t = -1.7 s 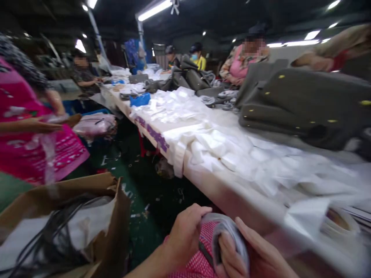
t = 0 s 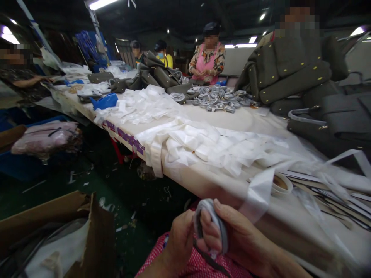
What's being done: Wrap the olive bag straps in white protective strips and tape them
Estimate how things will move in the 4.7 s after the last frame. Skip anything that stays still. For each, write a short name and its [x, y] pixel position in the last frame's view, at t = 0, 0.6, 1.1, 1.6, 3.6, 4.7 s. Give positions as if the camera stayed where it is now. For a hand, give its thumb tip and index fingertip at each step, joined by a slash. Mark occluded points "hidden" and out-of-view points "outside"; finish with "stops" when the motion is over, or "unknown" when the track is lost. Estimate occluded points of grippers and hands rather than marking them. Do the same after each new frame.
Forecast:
olive strap wrapped in white film: [211, 226] [192, 193] [177, 220] [186, 230] [202, 250] [213, 264]
right hand: [211, 199]/[207, 225] [188, 202]/[180, 203] [178, 248]/[183, 231] [193, 240]/[211, 275] [192, 255]/[187, 232] [221, 259]/[216, 229]

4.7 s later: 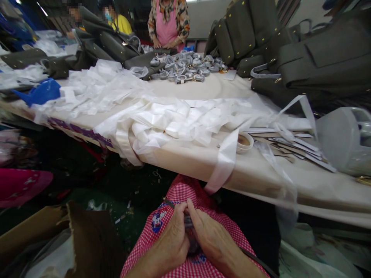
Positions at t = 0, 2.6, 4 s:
olive strap wrapped in white film: [190, 230] [192, 180] [190, 181]
brown and white cardboard strip: hidden [241, 184] [206, 198]
left hand: [187, 234]/[191, 204] [189, 180]/[192, 181] [186, 189]/[191, 185]
right hand: [198, 222]/[189, 201] [251, 192]/[241, 194] [205, 189]/[204, 201]

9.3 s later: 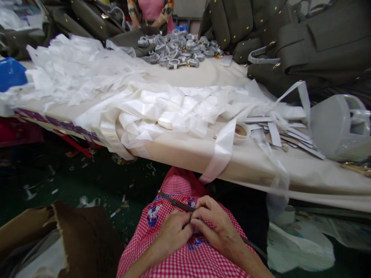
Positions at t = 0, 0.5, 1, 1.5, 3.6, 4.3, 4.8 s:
olive strap wrapped in white film: [190, 224] [192, 224] [195, 225] [195, 231] hidden [196, 163] [199, 163]
brown and white cardboard strip: [192, 223] [195, 224] [197, 226] [197, 233] hidden [196, 168] [201, 170]
piece of clear tape: hidden hidden hidden hidden hidden [267, 166] [205, 172]
left hand: [194, 225]/[193, 236] [192, 226]/[194, 232] [195, 225]/[202, 232] [194, 230]/[198, 239] unknown
right hand: [194, 219]/[194, 226] [194, 208]/[193, 216] [200, 220]/[194, 205] [194, 227]/[191, 228] outside [280, 172]/[279, 182] [206, 172]/[208, 183]

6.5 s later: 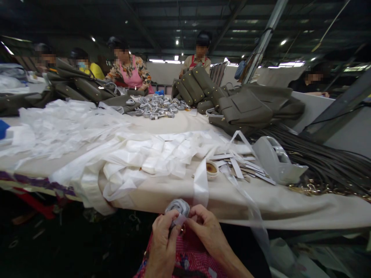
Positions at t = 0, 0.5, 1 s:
olive strap wrapped in white film: [177, 212] [190, 225] [186, 221]
brown and white cardboard strip: [180, 220] [191, 233] [191, 228]
piece of clear tape: [181, 220] [192, 233] [192, 229]
left hand: [177, 226]/[176, 215] [187, 236]/[183, 223] [180, 236]/[187, 222]
right hand: [182, 220]/[188, 222] [196, 243]/[190, 237] [207, 221]/[188, 228]

